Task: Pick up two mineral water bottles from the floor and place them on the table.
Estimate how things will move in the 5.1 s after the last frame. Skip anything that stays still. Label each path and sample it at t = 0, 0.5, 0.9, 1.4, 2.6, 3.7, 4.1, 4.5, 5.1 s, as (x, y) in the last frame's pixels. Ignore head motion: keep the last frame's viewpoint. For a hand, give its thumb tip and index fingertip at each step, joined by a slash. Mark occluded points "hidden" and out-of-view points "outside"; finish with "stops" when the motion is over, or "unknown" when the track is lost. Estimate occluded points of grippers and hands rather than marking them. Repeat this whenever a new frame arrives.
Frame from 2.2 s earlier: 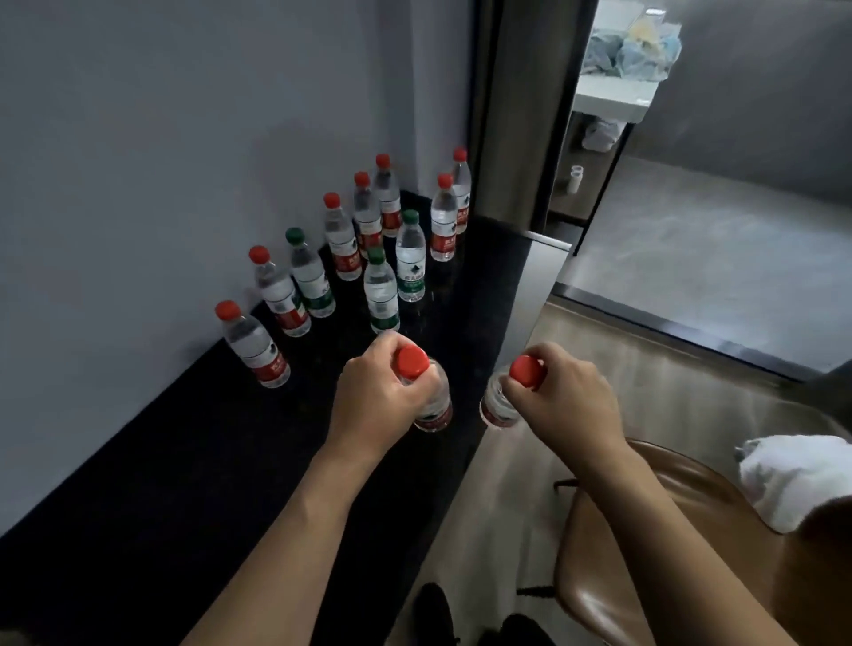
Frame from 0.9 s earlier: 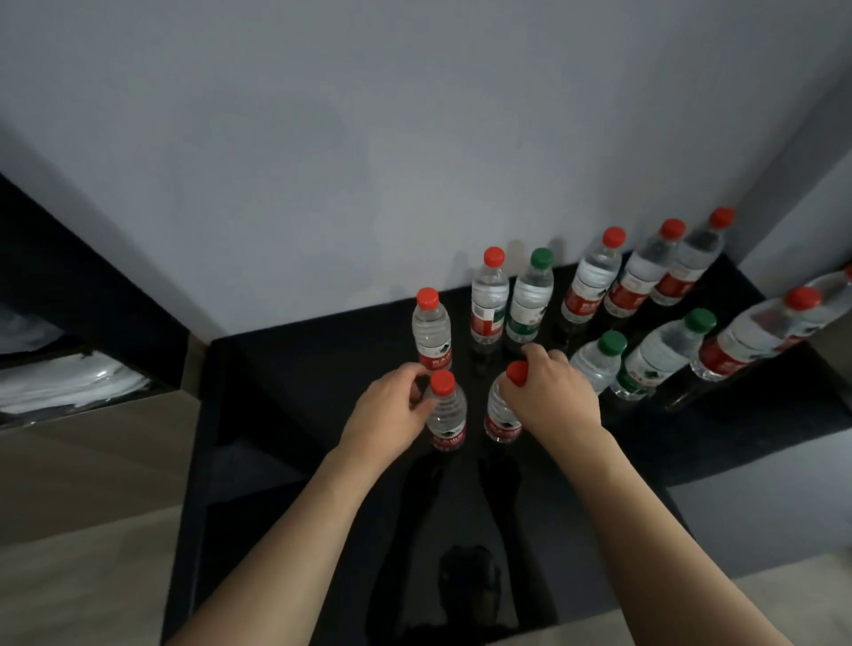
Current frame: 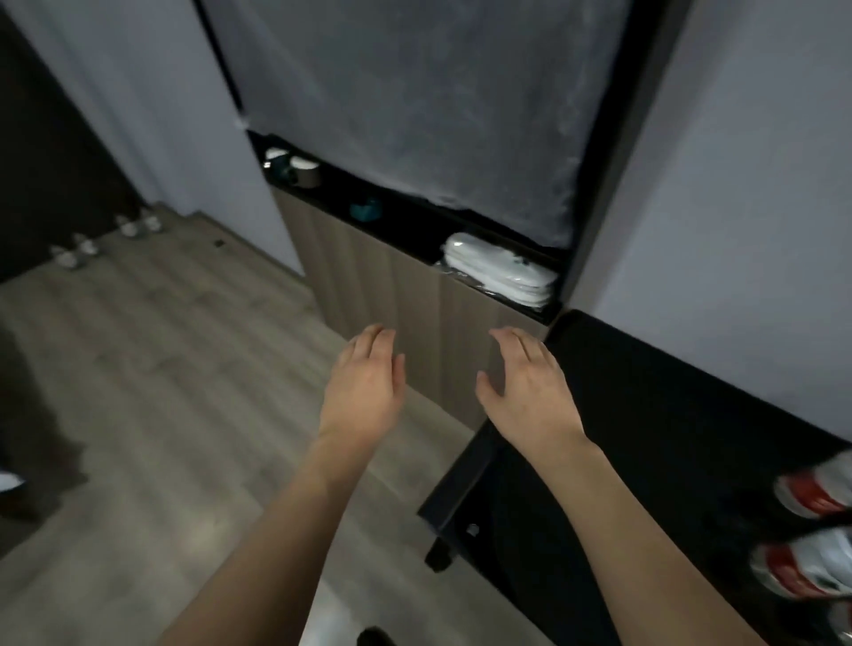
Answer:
left hand: (394, 357)/(385, 334) (108, 382)/(96, 362) (56, 338)/(46, 324) (11, 236)/outside outside outside outside outside (49, 239)/(47, 239)
right hand: (480, 373)/(494, 328) (205, 374)/(212, 330) (150, 321)/(153, 288) (93, 226)/(94, 203) outside/(0, 126) outside outside outside (61, 231)/(65, 227)

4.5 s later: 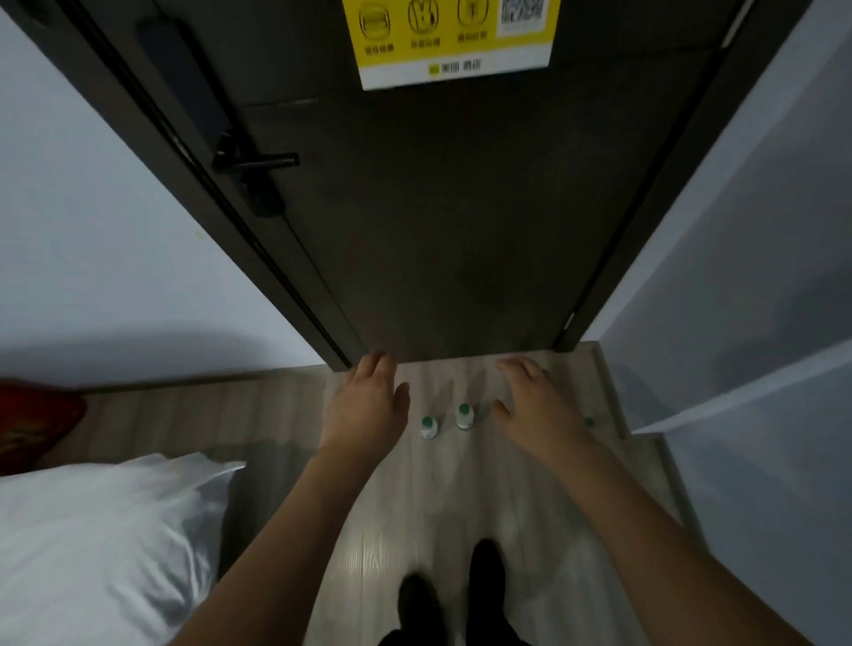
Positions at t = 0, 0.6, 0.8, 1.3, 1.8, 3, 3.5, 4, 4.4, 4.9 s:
green-capped water bottle: (429, 426) (429, 426) (435, 425) (432, 391) (458, 341) (797, 494) outside hidden hidden hidden
green-capped water bottle: (465, 416) (465, 416) (462, 416) (465, 401) (525, 375) (849, 629) outside hidden hidden hidden
left hand: (404, 381)/(393, 355) (437, 424)/(433, 409) (432, 424)/(432, 417) (428, 385)/(428, 377) (463, 299)/(462, 284) outside unknown
right hand: (493, 401)/(499, 360) (459, 414)/(465, 397) (459, 410)/(465, 401) (460, 393)/(470, 386) (526, 345)/(539, 337) outside unknown

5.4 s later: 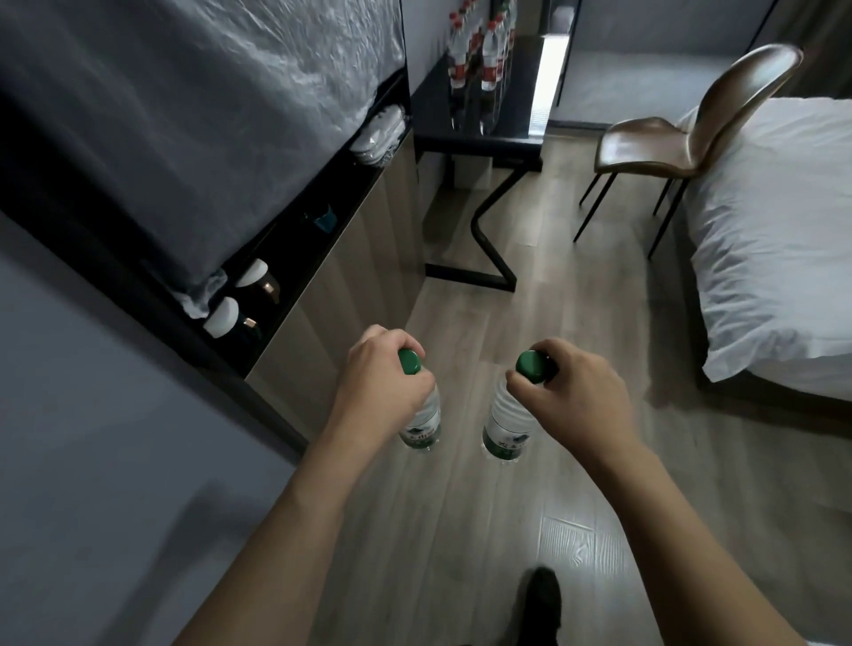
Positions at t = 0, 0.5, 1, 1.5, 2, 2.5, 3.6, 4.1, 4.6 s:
green-capped water bottle: (419, 409) (504, 265) (541, 159) (544, 96) (589, 49) (590, 29) (510, 44) (507, 49) (522, 31)
green-capped water bottle: (511, 414) (586, 270) (599, 172) (594, 104) (626, 56) (622, 34) (512, 25) (504, 36) (519, 5)
left hand: (417, 368)/(421, 356) (499, 237)/(501, 229) (541, 132)/(543, 125) (547, 75)/(550, 69) (588, 35)/(588, 30) (589, 17)/(589, 13) (500, 51)/(498, 49) (499, 53)/(489, 54) (502, 31)/(492, 35)
right hand: (514, 373)/(530, 369) (584, 240)/(594, 236) (601, 139)/(611, 140) (599, 76)/(607, 78) (626, 39)/(632, 41) (619, 15)/(624, 17) (503, 32)/(501, 32) (494, 41)/(486, 42) (499, 14)/(484, 9)

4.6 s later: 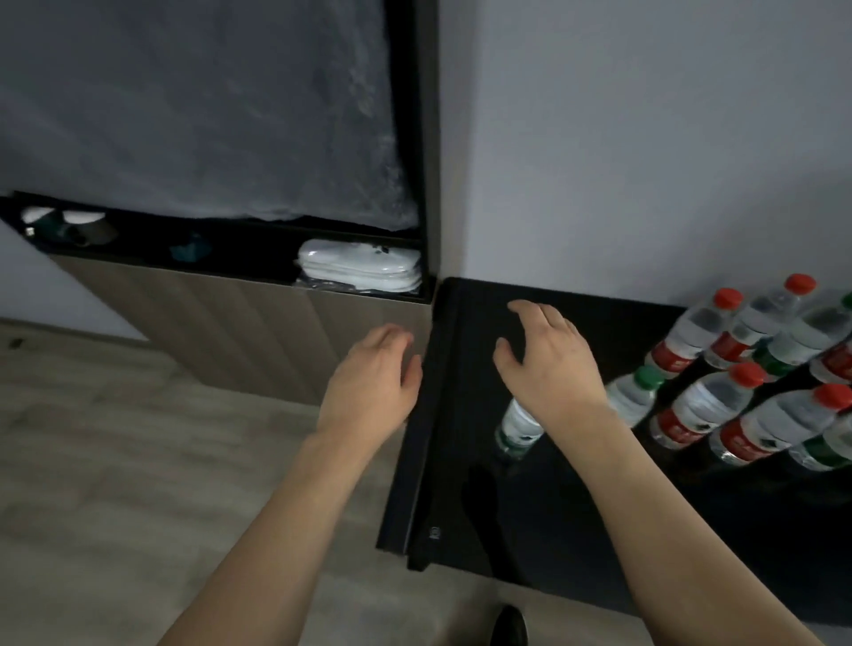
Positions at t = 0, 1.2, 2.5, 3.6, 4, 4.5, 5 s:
left hand: (414, 357)/(409, 339) outside outside outside outside outside outside
right hand: (501, 340)/(514, 301) outside outside outside outside outside outside

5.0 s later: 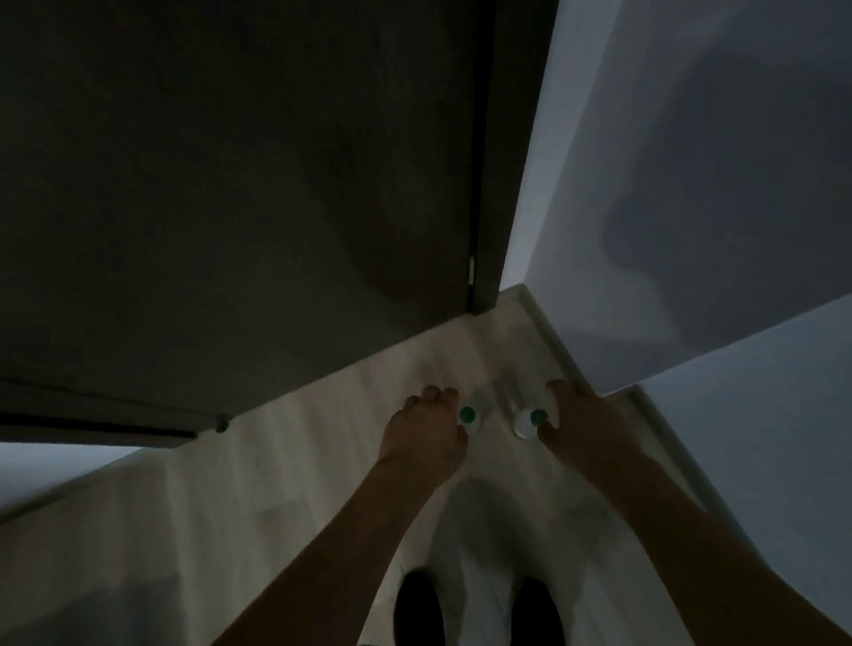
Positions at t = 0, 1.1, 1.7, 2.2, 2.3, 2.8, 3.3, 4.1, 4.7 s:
green-capped water bottle: (467, 420) (655, 326) hidden hidden hidden hidden hidden hidden hidden
green-capped water bottle: (530, 422) (769, 403) hidden hidden hidden hidden hidden hidden hidden
left hand: (461, 422)/(452, 391) (826, 317)/(746, 237) unknown
right hand: (538, 419)/(549, 381) outside unknown

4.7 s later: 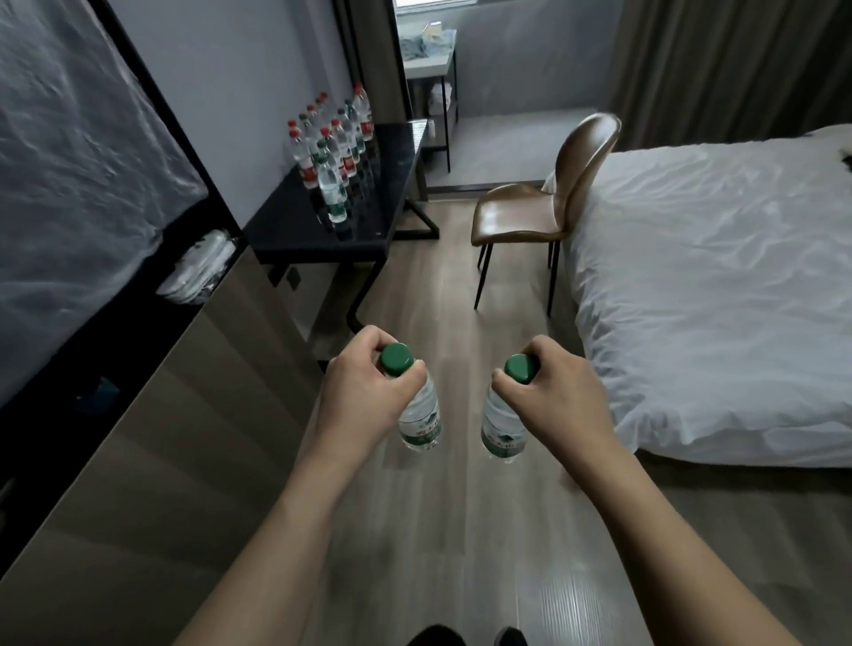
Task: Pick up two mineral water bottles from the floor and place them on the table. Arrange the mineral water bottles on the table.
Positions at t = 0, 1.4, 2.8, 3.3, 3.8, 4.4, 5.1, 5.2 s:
green-capped water bottle: (417, 406) (437, 152) (373, 121) (359, 139) (359, 152) stops
green-capped water bottle: (506, 416) (470, 168) (385, 126) (365, 141) (361, 147) (362, 144) (372, 156) (372, 156)
left hand: (417, 366)/(394, 366) (439, 115)/(432, 116) (372, 90)/(365, 91) (357, 108)/(351, 109) (359, 124)/(354, 126) (356, 127)/(352, 129) (335, 122)/(326, 126) (329, 134)/(321, 139)
right hand: (498, 371)/(527, 375) (463, 125)/(474, 124) (375, 94)/(379, 92) (358, 111)/(357, 109) (356, 123)/(355, 122) (355, 124)/(356, 123) (343, 115)/(332, 114) (335, 128)/(322, 126)

